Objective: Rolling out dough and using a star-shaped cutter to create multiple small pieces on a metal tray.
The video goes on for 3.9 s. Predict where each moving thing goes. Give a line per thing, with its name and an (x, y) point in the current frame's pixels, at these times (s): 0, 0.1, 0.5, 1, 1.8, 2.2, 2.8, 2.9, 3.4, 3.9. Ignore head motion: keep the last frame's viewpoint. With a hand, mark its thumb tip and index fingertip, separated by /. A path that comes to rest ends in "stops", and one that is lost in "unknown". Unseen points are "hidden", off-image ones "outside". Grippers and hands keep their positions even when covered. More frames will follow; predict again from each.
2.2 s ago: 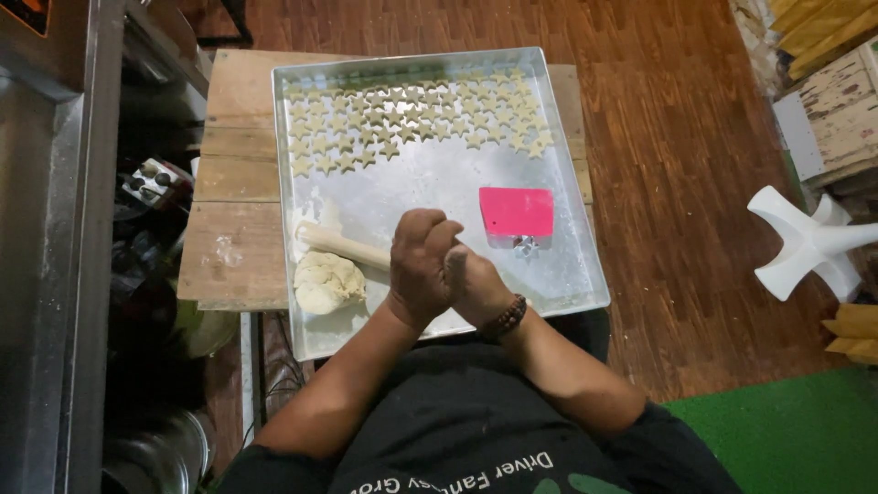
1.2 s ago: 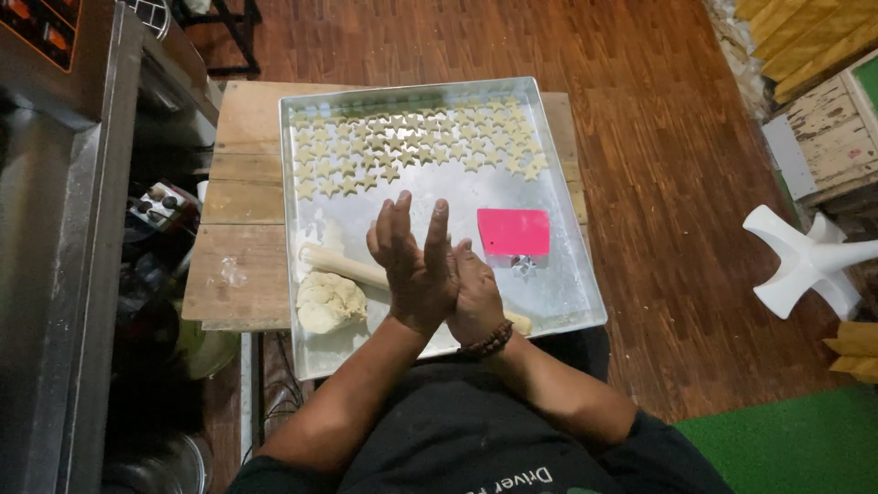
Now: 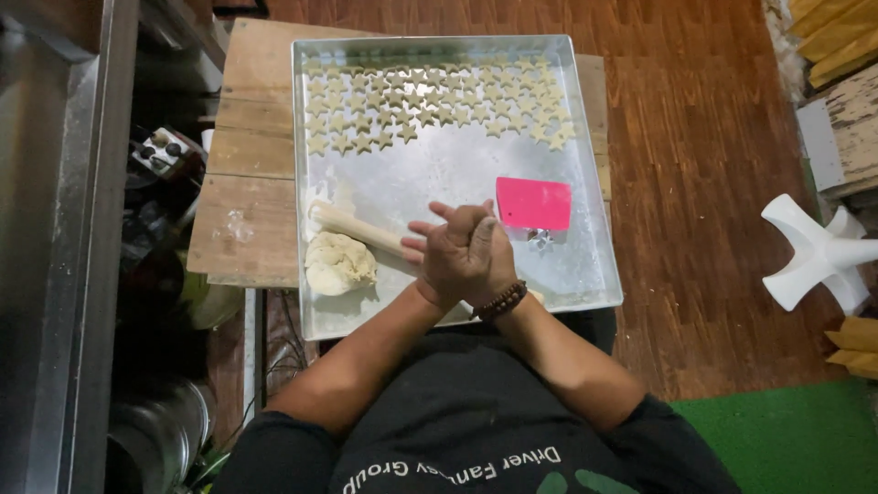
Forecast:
wooden rolling pin: (420, 254) (420, 254) (420, 254) (420, 254) (416, 249) (422, 252) (424, 233) (424, 231) (423, 227) (426, 215)
small piece of dough: hidden hidden hidden (502, 211) (475, 229) (462, 238) stops
pink plastic dough scraper: (534, 204) (534, 204) (534, 204) (534, 204) (534, 204) (546, 195) stops
left hand: (483, 204)/(437, 200) (488, 204)/(460, 182) (456, 202)/(444, 168) (396, 198)/(398, 192) (411, 256)/(429, 251) (416, 258)/(428, 251) (427, 245)/(434, 234) (430, 245)/(436, 234) (452, 205)/(437, 176) (453, 195)/(440, 165)
right hand: (494, 195)/(438, 202) (494, 199)/(443, 199) (460, 203)/(451, 237) (478, 200)/(479, 196) (440, 236)/(435, 197) (491, 202)/(489, 176) (496, 232)/(498, 218) (499, 231)/(502, 210) (491, 229)/(503, 202) (487, 214)/(507, 185)

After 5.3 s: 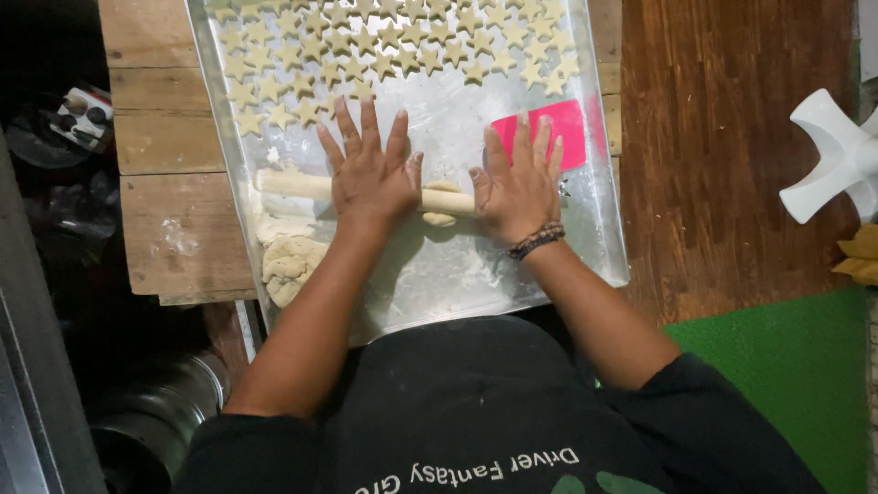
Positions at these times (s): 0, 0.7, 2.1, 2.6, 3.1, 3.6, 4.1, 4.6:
wooden rolling pin: (398, 196) (399, 219) (396, 239) (398, 220) (402, 197) (403, 187) (402, 172) (405, 166)
left hand: (420, 152)/(401, 110) (441, 198)/(410, 152) (426, 250)/(423, 201) (426, 207)/(425, 156) (437, 175)/(431, 122) (440, 158)/(433, 106) (445, 134)/(439, 82) (444, 114)/(436, 64)
right hand: (473, 166)/(487, 126) (448, 197)/(489, 143) (456, 239)/(472, 192) (469, 208)/(486, 163) (452, 205)/(471, 158) (436, 228)/(469, 151) (433, 211)/(465, 134) (441, 188)/(464, 118)

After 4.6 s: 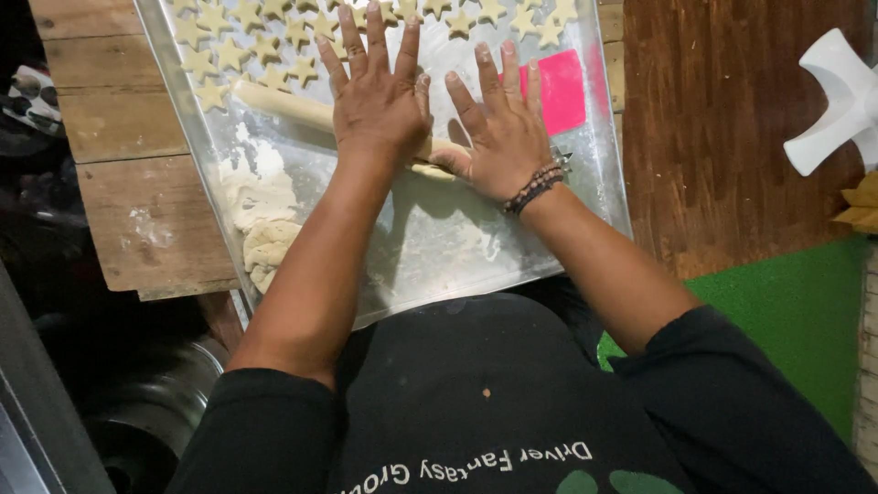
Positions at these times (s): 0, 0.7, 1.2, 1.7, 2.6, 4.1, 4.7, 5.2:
wooden rolling pin: (387, 137) (385, 164) (387, 173) (385, 182) (386, 202) (384, 222) stops
left hand: (426, 75)/(414, 16) (422, 127)/(402, 73) (423, 147)/(401, 94) (421, 164)/(405, 110) (416, 200)/(402, 148) (402, 181)/(376, 124) (400, 165)/(377, 109) (401, 189)/(385, 140)
right hand: (429, 159)/(449, 79) (449, 156)/(454, 103) (436, 184)/(417, 158) (438, 192)/(425, 150) (432, 232)/(428, 181) (445, 221)/(449, 167) (442, 204)/(451, 152) (433, 230)/(435, 173)

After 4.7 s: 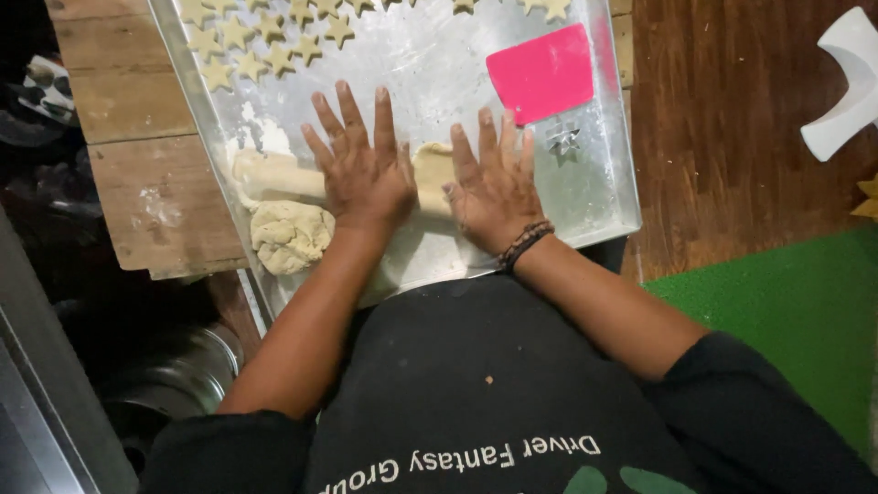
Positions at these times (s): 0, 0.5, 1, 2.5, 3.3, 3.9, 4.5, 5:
wooden rolling pin: (387, 195) (387, 200) (387, 194) (390, 178) (390, 175) (391, 182) (390, 178) (389, 172)
left hand: (405, 145)/(381, 89) (406, 170)/(389, 119) (416, 159)/(392, 109) (406, 122)/(384, 64) (411, 112)/(385, 60) (435, 205)/(437, 125) (443, 212)/(430, 102) (442, 210)/(435, 89)
right hand: (446, 185)/(456, 131) (438, 211)/(440, 152) (443, 200)/(444, 144) (453, 143)/(460, 88) (453, 126)/(467, 81) (448, 143)/(458, 96) (459, 128)/(462, 82) (453, 118)/(464, 69)

